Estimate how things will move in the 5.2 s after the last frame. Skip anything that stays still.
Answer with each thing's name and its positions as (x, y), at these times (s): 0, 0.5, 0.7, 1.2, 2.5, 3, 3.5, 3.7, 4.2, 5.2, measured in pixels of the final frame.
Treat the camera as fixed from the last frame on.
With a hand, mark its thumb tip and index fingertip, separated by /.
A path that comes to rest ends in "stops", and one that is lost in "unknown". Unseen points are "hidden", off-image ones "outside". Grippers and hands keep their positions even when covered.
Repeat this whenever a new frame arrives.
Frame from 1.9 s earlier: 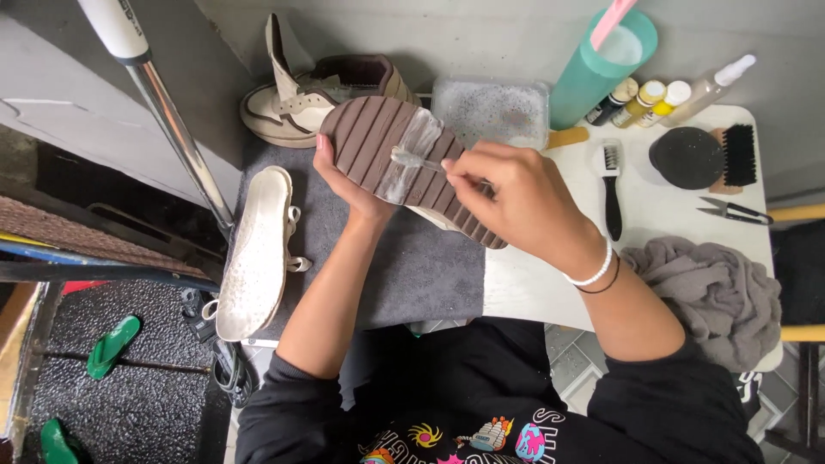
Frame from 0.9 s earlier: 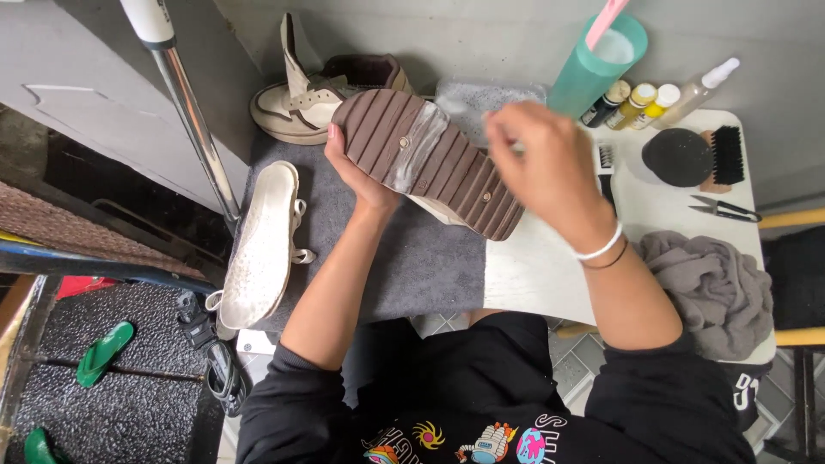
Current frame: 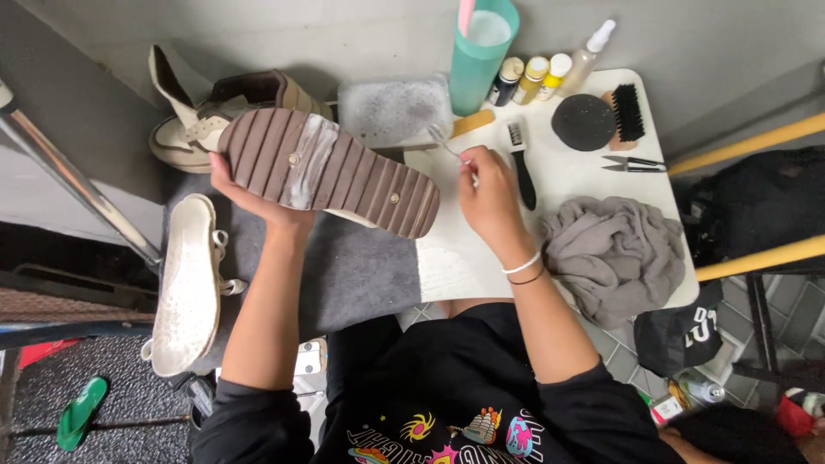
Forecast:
clear-handled toothbrush: (456, 156) (459, 180) (459, 180) (459, 180) (459, 180) (459, 180) (459, 180) (459, 180) (441, 141) (363, 157)
left hand: (222, 154)/(261, 117) (216, 156)/(252, 118) (218, 158)/(252, 122) (206, 154)/(238, 115) (213, 147)/(252, 99) (217, 154)/(251, 109) (214, 162)/(251, 120) (222, 162)/(254, 120) (226, 160)/(261, 113) (232, 173)/(259, 122)
right hand: (465, 165)/(464, 158) (519, 278)/(519, 288) (527, 321)/(518, 349) (482, 275)/(490, 269) (482, 271)/(488, 262) (475, 287)/(483, 268) (495, 348)/(491, 366) (474, 204)/(477, 199) (448, 144)/(441, 137) (379, 172)/(379, 178)

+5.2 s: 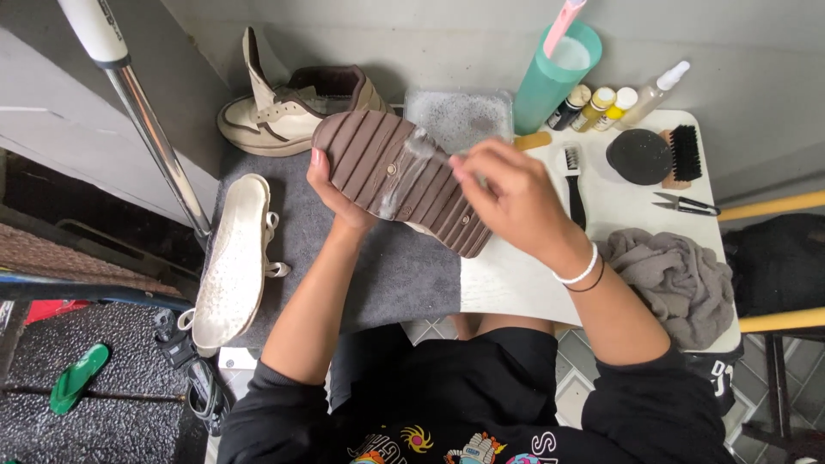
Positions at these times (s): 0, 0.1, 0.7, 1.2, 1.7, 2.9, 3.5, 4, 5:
clear-handled toothbrush: (449, 159) (430, 198) (433, 177) (447, 167) (454, 159) (450, 162) (450, 179) (458, 166) (418, 194)
right hand: (462, 175)/(462, 181) (443, 208)/(442, 216) (442, 195)/(442, 206) (450, 182)/(455, 195) (463, 174)/(462, 184) (456, 171)/(456, 185) (455, 192)/(455, 208) (469, 179)/(461, 169) (426, 213)/(417, 209)

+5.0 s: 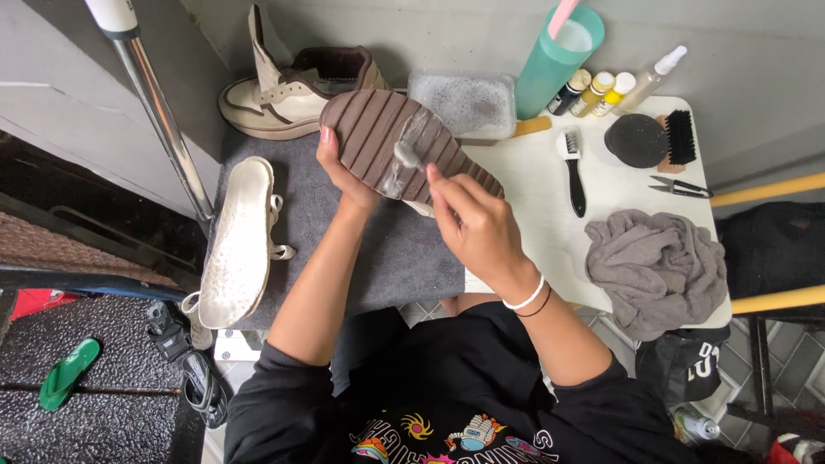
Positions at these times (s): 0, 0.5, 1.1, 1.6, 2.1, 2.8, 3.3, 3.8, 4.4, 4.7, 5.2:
clear-handled toothbrush: (427, 173) (431, 203) (452, 133) (429, 170) (462, 143) (449, 179) (473, 147) (517, 126) (535, 159) (531, 150) (541, 142)
left hand: (322, 133)/(351, 91) (324, 131)/(357, 91) (321, 128)/(352, 90) (322, 132)/(348, 90) (324, 132)/(348, 92) (336, 142)/(359, 104) (334, 134)/(360, 97) (319, 125)/(346, 86) stops
right hand: (436, 190)/(427, 186) (439, 216)/(427, 204) (461, 146)/(452, 138) (435, 188)/(426, 181) (468, 160)/(459, 151) (454, 202)/(449, 182) (480, 160)/(472, 148) (525, 138)/(517, 121) (546, 175)/(538, 158) (537, 160)/(528, 142) (553, 156)/(542, 139)

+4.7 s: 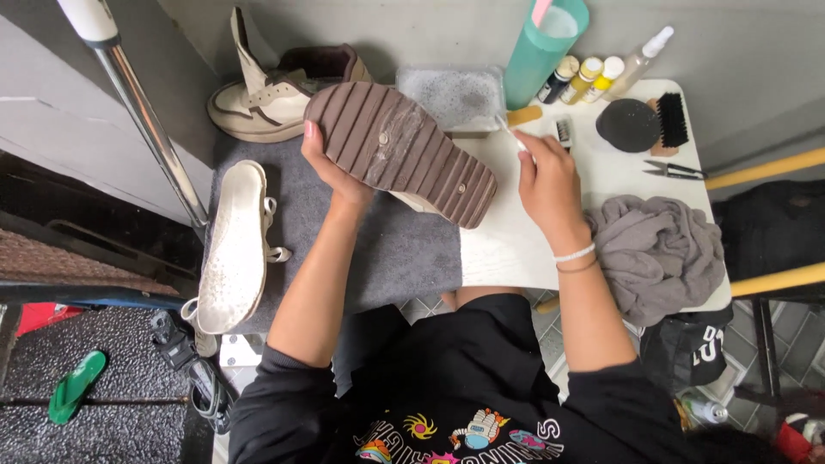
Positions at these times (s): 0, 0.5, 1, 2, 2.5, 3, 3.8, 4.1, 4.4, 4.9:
cream sneaker with brown ridged sole: (400, 151) (399, 150) (400, 151) (382, 148) (383, 148) (385, 149) (384, 149) (383, 149) (384, 149) (376, 144)
clear-handled toothbrush: (518, 142) (527, 133) (509, 110) (414, 127) (428, 114) (425, 117) (428, 113) (414, 147) (426, 116) (404, 150)
left hand: (301, 127)/(330, 85) (300, 126)/(329, 84) (300, 123)/(328, 84) (288, 127)/(313, 93) stops
right hand: (525, 152)/(515, 134) (541, 146)/(528, 130) (520, 110)/(511, 126) (434, 140)/(424, 141) (440, 125)/(436, 129) (442, 130)/(438, 140) (441, 130)/(441, 139) (433, 157)/(430, 167) (437, 128)/(434, 136) (422, 165)/(419, 178)

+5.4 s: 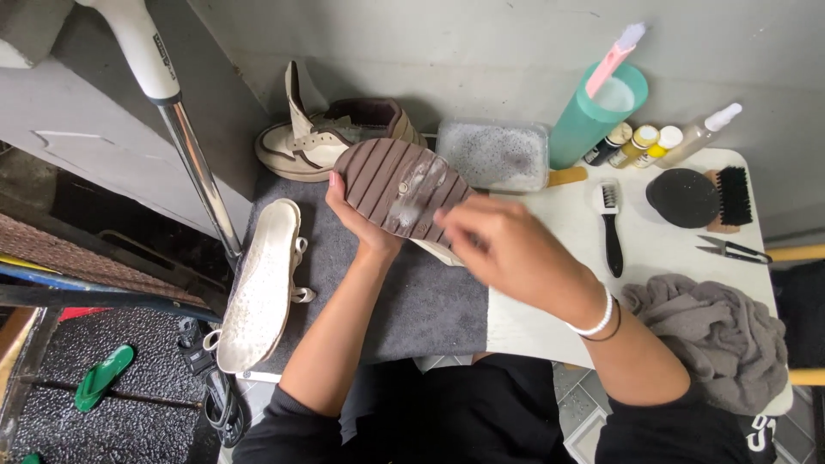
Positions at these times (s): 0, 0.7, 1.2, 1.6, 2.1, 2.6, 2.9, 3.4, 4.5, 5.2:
cream sneaker with brown ridged sole: (410, 197) (410, 197) (411, 197) (411, 198) (414, 197) (416, 198) (418, 201) (418, 202) (425, 204) (426, 203)
clear-handled toothbrush: (436, 217) (437, 206) (438, 204) (442, 202) (450, 204) (456, 204) (465, 184) (460, 191) (470, 178) (475, 179)
right hand: (453, 234)/(448, 245) (450, 224)/(440, 230) (452, 226)/(440, 232) (456, 225)/(447, 232) (465, 229)/(461, 238) (470, 218)/(467, 232) (476, 203)/(471, 215) (475, 205)/(470, 214) (481, 194)/(477, 204) (484, 191)/(480, 203)

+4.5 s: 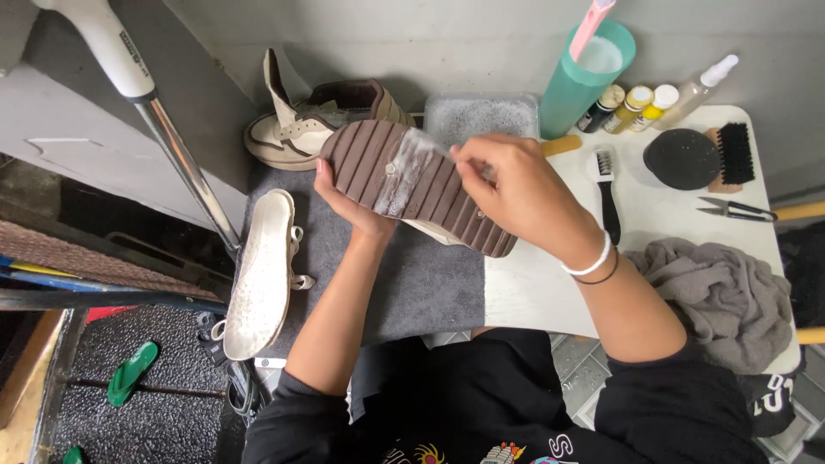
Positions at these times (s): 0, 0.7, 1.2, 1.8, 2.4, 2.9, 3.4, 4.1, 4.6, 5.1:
cream sneaker with brown ridged sole: (412, 183) (413, 183) (403, 177) (395, 177) (399, 173) (399, 173) (398, 174) (401, 175) (402, 176) (424, 183)
clear-handled toothbrush: (451, 153) (456, 154) (438, 172) (417, 201) (411, 213) (415, 200) (428, 185) (431, 185) (438, 164) (442, 188)
left hand: (311, 157)/(346, 126) (312, 156)/(351, 123) (306, 156)/(341, 123) (310, 157)/(343, 124) (308, 154)/(343, 123) (311, 156)/(344, 124) (308, 152)/(343, 122) (309, 152)/(345, 122) (307, 153)/(345, 122) (319, 143)/(363, 119)
right hand: (463, 169)/(459, 179) (465, 166)/(462, 178) (451, 188)/(450, 201) (431, 210)/(431, 223) (428, 223)/(430, 233) (432, 214)/(432, 227) (441, 197)/(449, 211) (449, 197)/(451, 210) (453, 180)/(455, 193) (453, 199)/(449, 202)

